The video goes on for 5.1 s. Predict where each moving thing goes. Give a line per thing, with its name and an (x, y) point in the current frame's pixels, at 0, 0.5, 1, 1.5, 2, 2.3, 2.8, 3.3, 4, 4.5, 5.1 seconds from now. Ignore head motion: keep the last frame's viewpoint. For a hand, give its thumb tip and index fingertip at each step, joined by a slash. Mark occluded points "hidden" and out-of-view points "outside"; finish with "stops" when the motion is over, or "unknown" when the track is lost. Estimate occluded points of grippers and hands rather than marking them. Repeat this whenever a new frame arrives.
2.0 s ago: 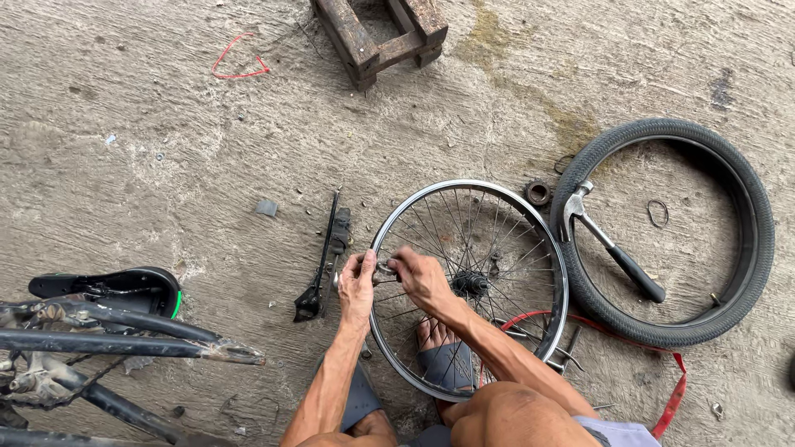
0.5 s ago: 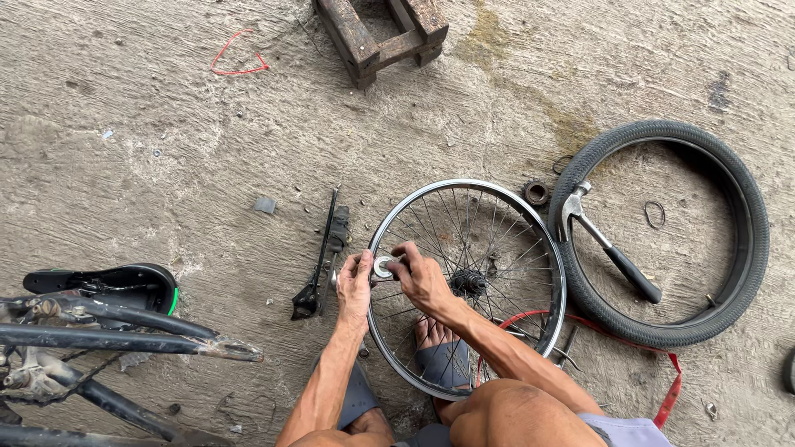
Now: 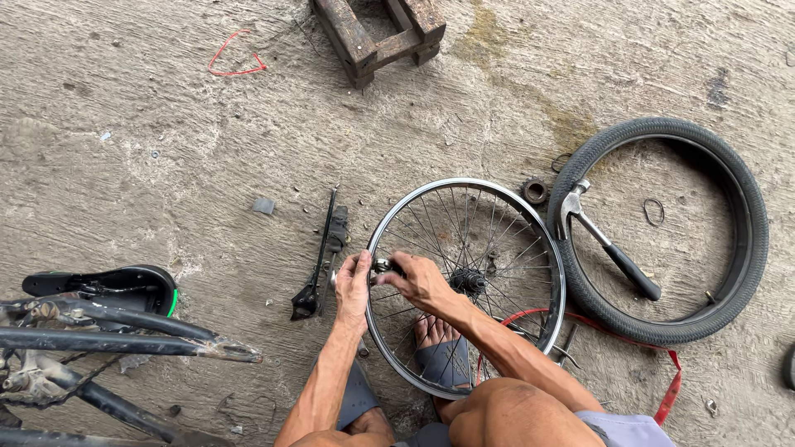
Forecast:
right hand: (383, 278)/(390, 263) (388, 267)/(393, 252) (385, 272)/(392, 266) (385, 273)/(392, 254) (386, 264)/(391, 261) (392, 264)/(398, 253) (385, 275)/(387, 265) (392, 251)/(393, 247) (392, 266)/(387, 250) (391, 270)/(381, 254) (392, 276)/(376, 264)

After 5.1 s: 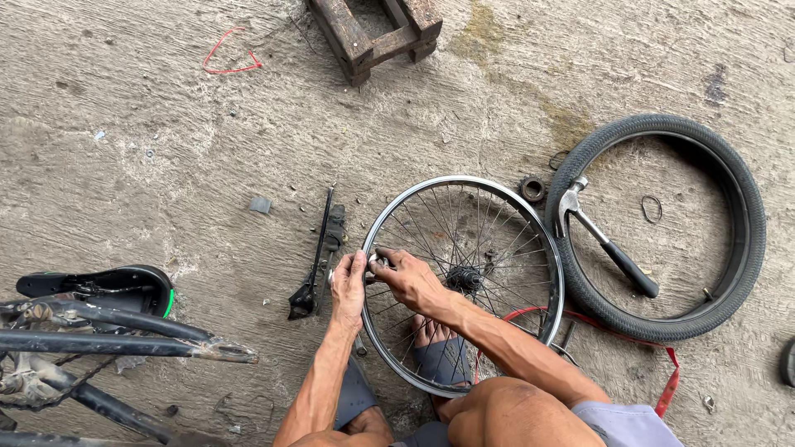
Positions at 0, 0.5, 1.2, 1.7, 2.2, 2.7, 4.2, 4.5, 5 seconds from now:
right hand: (390, 275)/(374, 263) (391, 259)/(385, 251) (382, 264)/(388, 267) (392, 268)/(389, 259) stops

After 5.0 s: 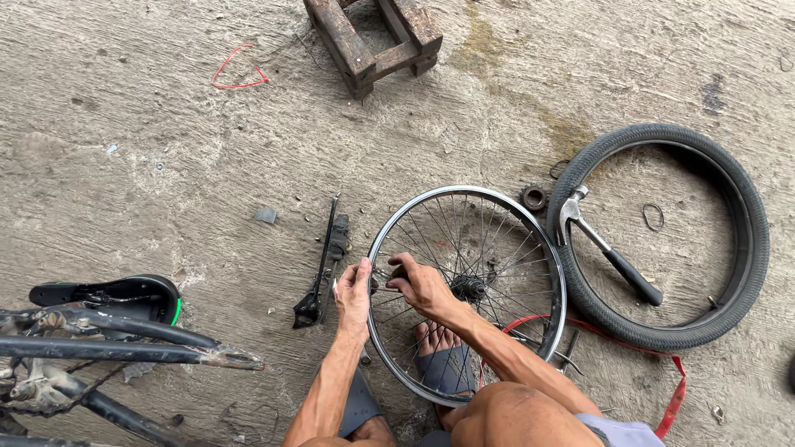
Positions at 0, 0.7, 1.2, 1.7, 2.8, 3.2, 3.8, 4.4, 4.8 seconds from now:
small round metal spoke wrench: (385, 273) (384, 274) (384, 273) (384, 274) (384, 270) (389, 257) (382, 263) stops
left hand: (363, 263)/(372, 269) (363, 262)/(371, 270) (362, 263)/(371, 269) (362, 264)/(371, 271) (368, 245)/(376, 264) (369, 248)/(380, 261) stops
right hand: (392, 281)/(392, 263) (390, 280)/(389, 263) (392, 273)/(394, 262) (391, 271)/(392, 266) (396, 273)/(392, 263) (394, 254)/(393, 247) (401, 273)/(387, 256) (406, 267)/(385, 256) (393, 271)/(392, 256)

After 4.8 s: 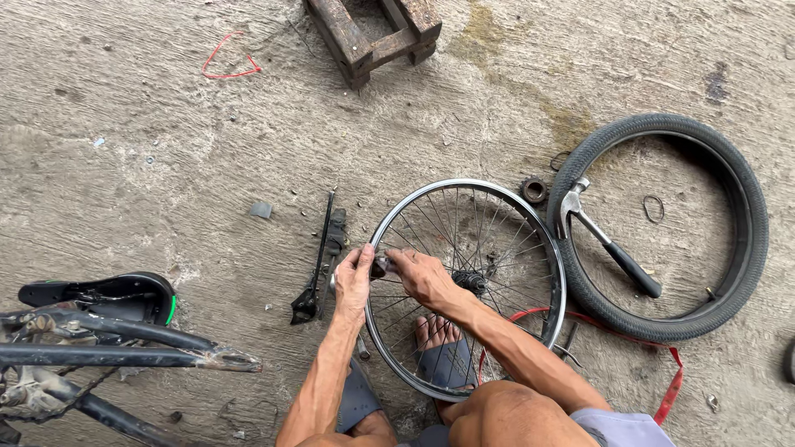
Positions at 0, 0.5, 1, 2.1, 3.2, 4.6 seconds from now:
silver spoked bicycle wheel without tire: (466, 286) (464, 286) (464, 287) (451, 278) stops
small round metal spoke wrench: (383, 263) (383, 259) (380, 264) (374, 262) (361, 265) (366, 267)
left hand: (369, 247)/(378, 260) (365, 249)/(374, 259) (365, 253)/(372, 259) (360, 240)/(352, 246) (348, 225)/(357, 232) (347, 232)/(356, 241)
right hand: (392, 265)/(390, 250) (393, 256)/(392, 247) (389, 260)/(390, 254) (379, 270)/(370, 250) (369, 270)/(372, 259) (374, 258)/(377, 257)

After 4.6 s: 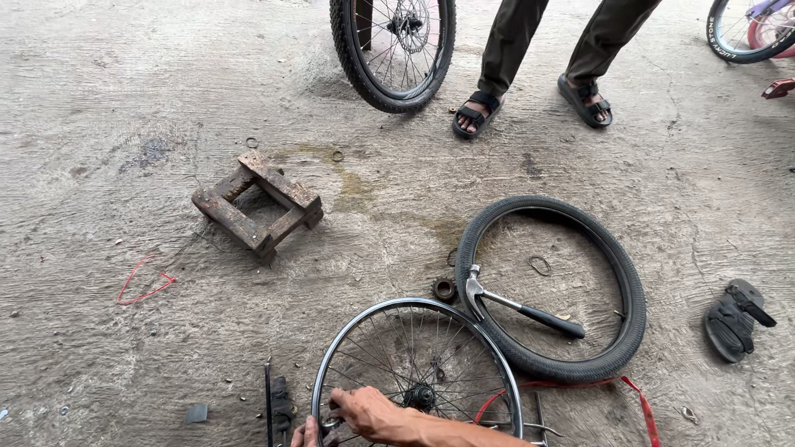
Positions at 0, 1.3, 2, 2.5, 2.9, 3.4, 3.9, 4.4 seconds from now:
small round metal spoke wrench: (330, 423) (345, 394) (344, 399) stops
left hand: (301, 393)/(314, 398) (322, 393)/(337, 396) (339, 405)/(333, 397) (316, 405)/(332, 405) stops
right hand: (336, 409)/(339, 407) (355, 382)/(349, 379) (347, 411)/(337, 388) (343, 413)/(338, 396) (345, 412)/(335, 395) (343, 409)/(336, 391) (338, 402)/(332, 389) (338, 412)/(332, 399)

